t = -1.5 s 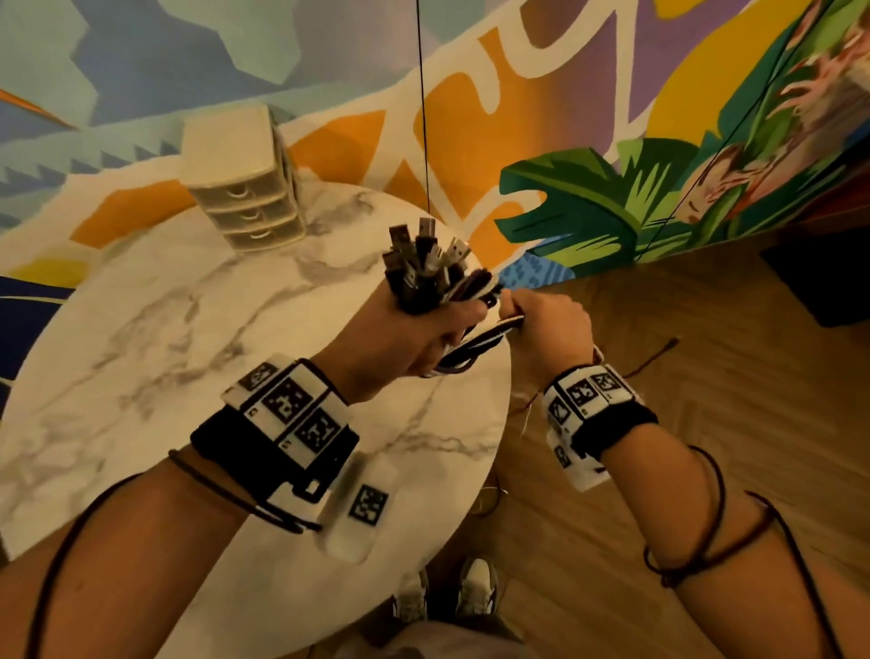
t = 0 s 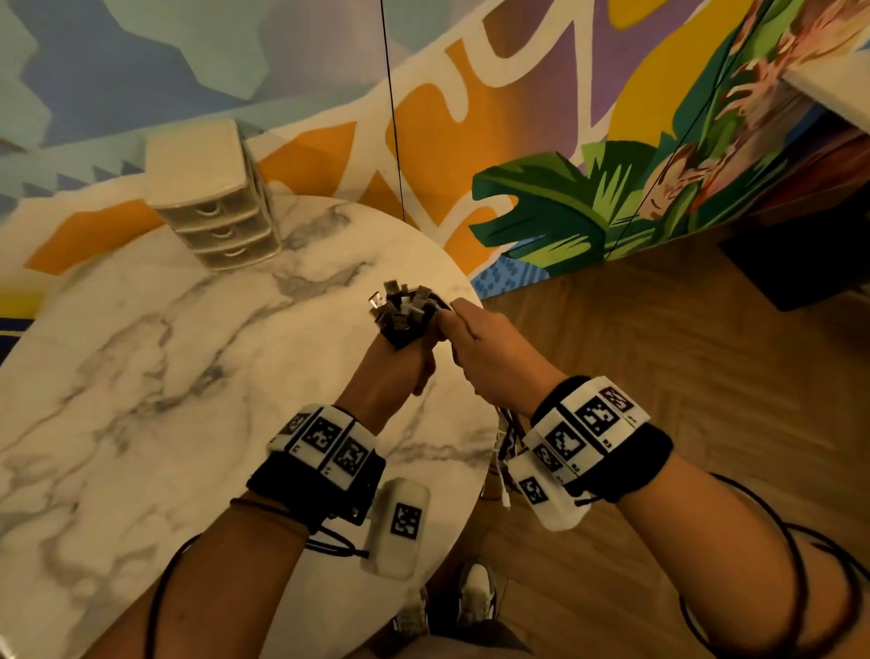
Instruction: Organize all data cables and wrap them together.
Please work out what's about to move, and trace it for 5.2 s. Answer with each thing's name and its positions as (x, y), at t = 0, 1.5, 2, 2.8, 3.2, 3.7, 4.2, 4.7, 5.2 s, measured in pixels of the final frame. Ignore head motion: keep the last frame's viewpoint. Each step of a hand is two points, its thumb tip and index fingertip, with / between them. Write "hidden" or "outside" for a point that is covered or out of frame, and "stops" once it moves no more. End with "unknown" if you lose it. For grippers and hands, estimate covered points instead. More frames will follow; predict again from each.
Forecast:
bundle of black and white data cables: (412, 315) (408, 359) (398, 318) (397, 322) (397, 337) (411, 328) (401, 334) (367, 301) (343, 302)
left hand: (444, 317)/(440, 354) (421, 397)/(423, 393) (412, 337)/(414, 328) (425, 309)/(438, 296) (418, 328)/(424, 346) (426, 342)/(433, 334) (416, 336)/(423, 328) (368, 301)/(370, 294) (336, 320)/(343, 311)
right hand: (439, 307)/(445, 339) (451, 366)/(471, 371) (435, 316)/(444, 346) (425, 317)/(419, 327) (411, 361)/(456, 286) (408, 354)/(425, 300) (456, 286)/(416, 328) (388, 408)/(381, 401) (466, 352)/(470, 367)

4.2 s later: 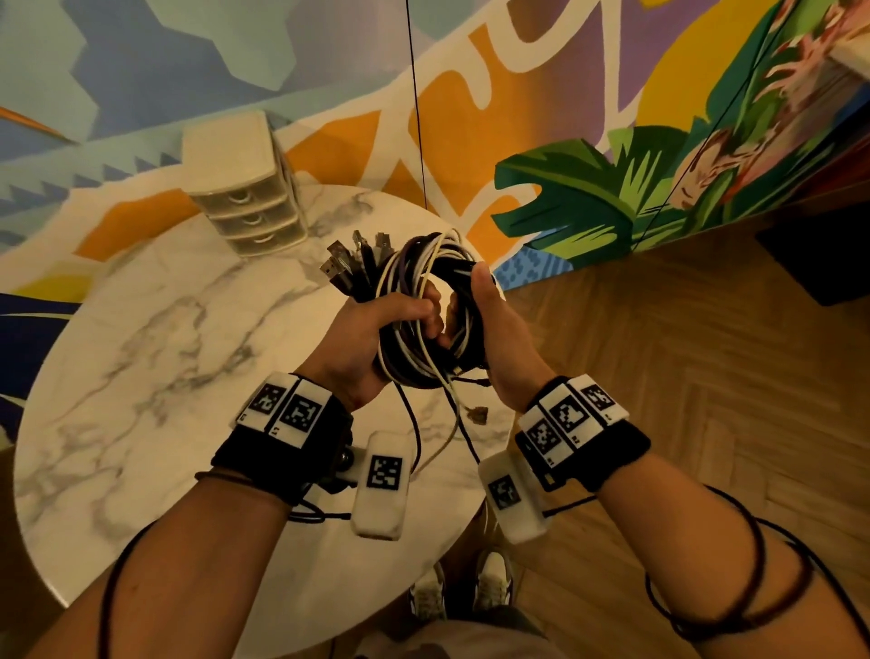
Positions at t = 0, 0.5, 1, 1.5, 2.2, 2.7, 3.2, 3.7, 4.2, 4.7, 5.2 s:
bundle of black and white data cables: (420, 307) (388, 275) (366, 279) (372, 280) (397, 281) (393, 320) (406, 331) (382, 311) (389, 282) (397, 318) (383, 280)
left hand: (435, 309)/(442, 301) (389, 275)/(391, 268) (359, 286)/(365, 280) (376, 295)/(379, 287) (398, 284)/(404, 277) (403, 352)/(399, 342) (403, 365)/(398, 359) (386, 263)/(413, 289) (389, 277)/(406, 253) (399, 340)/(417, 328) (389, 311)/(415, 289)
right hand: (474, 259)/(435, 302) (407, 380)/(401, 374) (484, 333)/(488, 348) (480, 293)/(487, 260) (372, 421)/(374, 418) (446, 345)/(461, 334) (445, 283)/(480, 312) (396, 282)/(408, 324) (374, 389)/(374, 427) (459, 293)/(467, 314) (471, 329)/(509, 346)

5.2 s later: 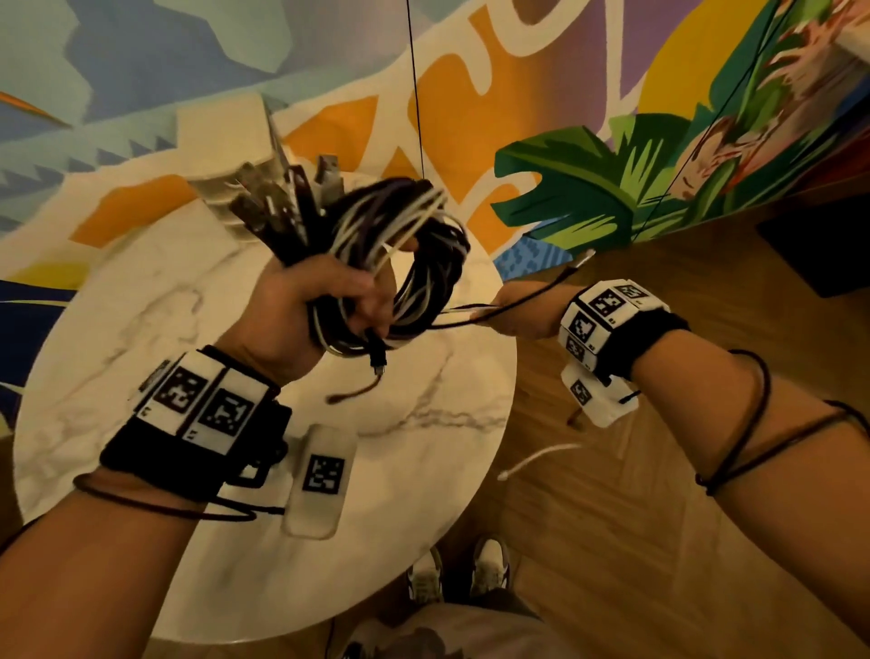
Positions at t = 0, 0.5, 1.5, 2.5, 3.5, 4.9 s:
bundle of black and white data cables: (381, 262) (375, 322) (369, 288) (352, 346) (358, 346) (386, 341)
left hand: (386, 289)/(413, 269) (376, 353)/(376, 345) (370, 250)/(386, 265) (325, 350)/(386, 336) (361, 354)/(368, 357) (385, 352)/(407, 323)
right hand: (469, 314)/(508, 331) (469, 317)/(495, 331) (366, 350)/(381, 388) (431, 317)/(453, 341) (403, 311)/(411, 376) (390, 306)/(405, 303)

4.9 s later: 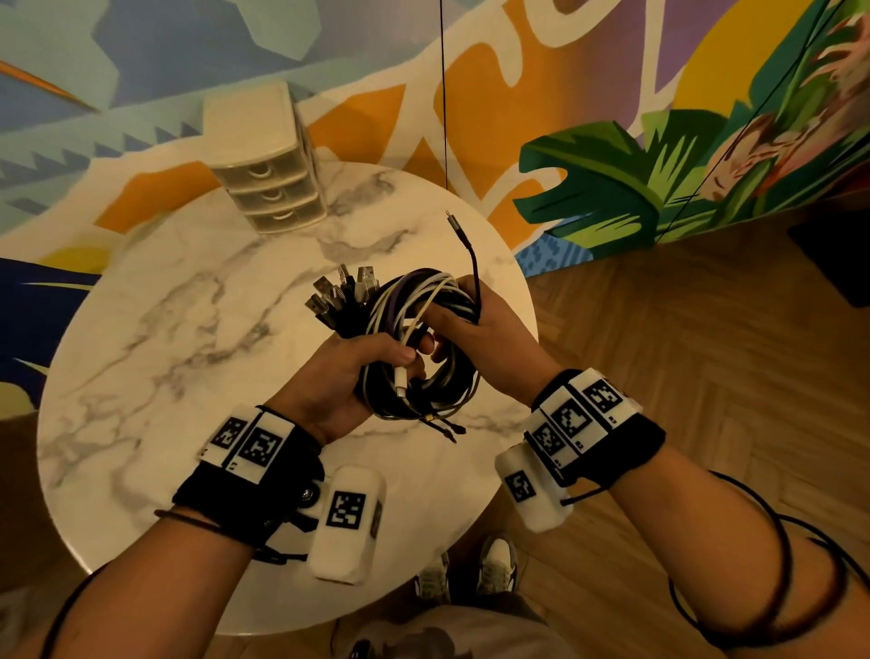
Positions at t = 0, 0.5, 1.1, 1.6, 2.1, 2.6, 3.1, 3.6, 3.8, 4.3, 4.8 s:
bundle of black and white data cables: (412, 342) (411, 338) (405, 333) (401, 323) (369, 284) (381, 289) (385, 291) (386, 291) (391, 293) (400, 303) (392, 301)
left hand: (412, 355)/(434, 324) (410, 352)/(425, 319) (404, 342)/(421, 319) (398, 331)/(413, 316) (369, 299)/(375, 277) (381, 301)/(382, 290) (379, 294)/(380, 284) (398, 297)/(403, 281) (408, 303)/(415, 283) (394, 309)/(398, 290) (389, 306)/(388, 295)
right hand: (417, 306)/(433, 304) (447, 259)/(432, 230) (434, 305)/(421, 301) (409, 296)/(399, 251) (448, 335)/(448, 401) (476, 283)/(453, 275) (449, 287)/(435, 274) (423, 271)/(416, 258) (415, 272)/(423, 255) (453, 257)/(478, 260) (459, 314)/(458, 323)

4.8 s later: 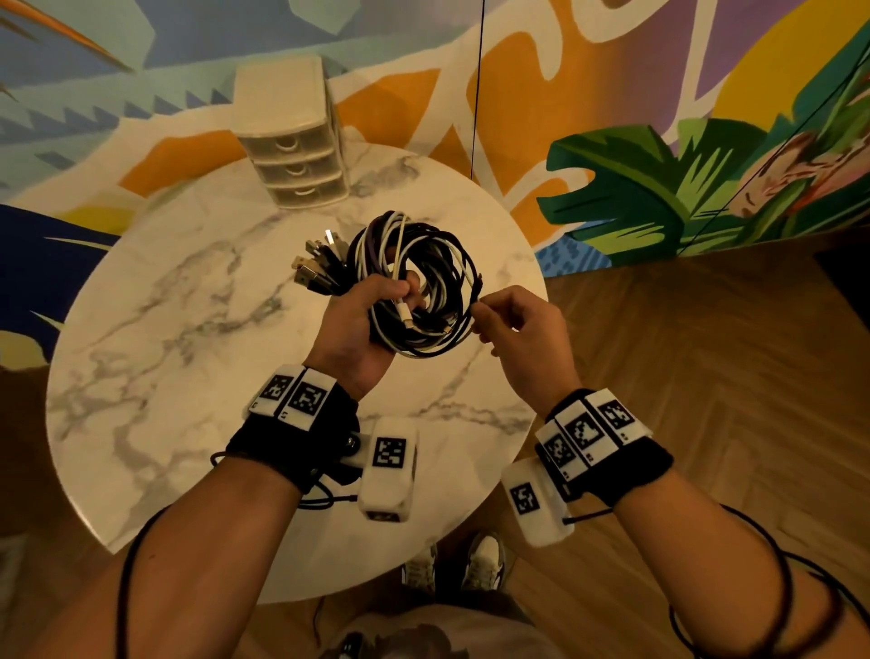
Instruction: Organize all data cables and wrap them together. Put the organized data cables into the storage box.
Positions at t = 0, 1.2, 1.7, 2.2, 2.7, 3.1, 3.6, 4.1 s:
bundle of black and white data cables: (409, 284) (322, 270) (240, 248) (211, 233) (225, 223) (274, 210) (309, 223) (319, 220)
translucent plastic drawer: (309, 193) (309, 193) (309, 193) (299, 190) (298, 199) (293, 217) (298, 211) (298, 211)
left hand: (406, 289)/(406, 278) (329, 273)/(308, 256) (237, 249)/(227, 237) (205, 233)/(202, 224) (214, 222)/(214, 213) (270, 208)/(269, 199) (310, 217)/(309, 203) (323, 222)/(283, 194)
right hand: (475, 305)/(473, 313) (349, 246)/(350, 261) (287, 218)/(280, 248) (294, 215)/(302, 200) (309, 219)/(303, 218) (307, 271)/(302, 274) (336, 229)/(353, 213) (319, 243)/(332, 208)

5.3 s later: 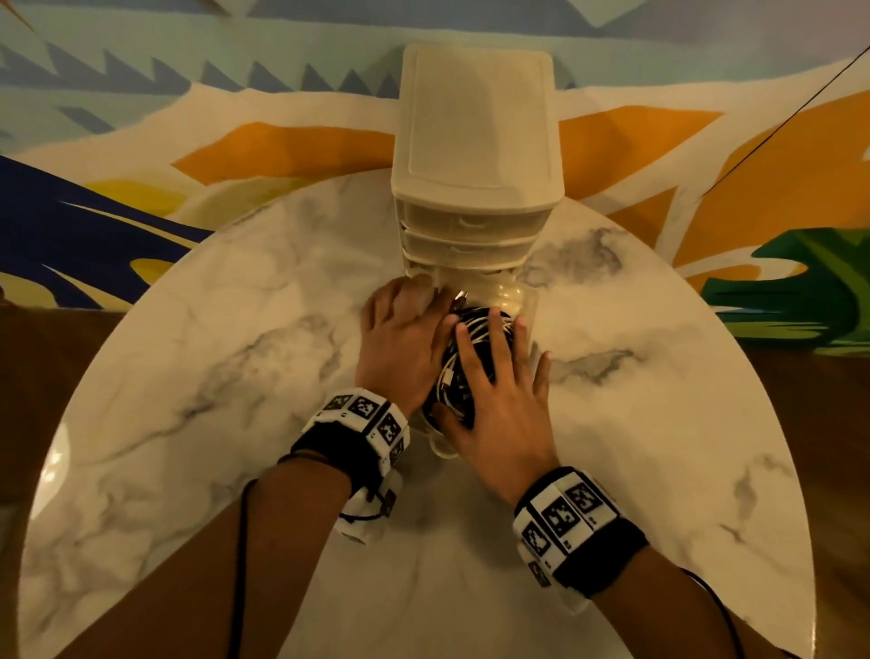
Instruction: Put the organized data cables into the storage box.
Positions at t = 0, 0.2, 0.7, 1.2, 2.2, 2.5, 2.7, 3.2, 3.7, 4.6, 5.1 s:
bundle of black and white data cables: (469, 353) (467, 354) (464, 354) (471, 351) (472, 349) (470, 351) (472, 349) (456, 321) (457, 316) (464, 318) (461, 310)
translucent plastic drawer: (473, 353) (473, 353) (473, 353) (473, 353) (473, 353) (473, 353) (473, 353) (461, 328) (458, 328) (457, 330) (458, 318)
left hand: (449, 316)/(447, 289) (442, 301)/(444, 272) (434, 293)/(421, 280) (442, 277)/(434, 307) (450, 274)/(425, 295) (454, 281)/(437, 311) (456, 280)/(438, 312) (433, 259)/(411, 291) (426, 292)/(423, 300) (433, 320)/(433, 303) (444, 312)/(435, 277)
right hand: (432, 400)/(461, 325) (434, 401)/(457, 328) (412, 403)/(445, 330) (431, 403)/(450, 326) (430, 402)/(451, 325) (427, 402)/(450, 325) (423, 403)/(450, 323) (420, 370)/(434, 296) (420, 361)/(436, 294) (417, 419)/(439, 297) (440, 388)/(441, 277)

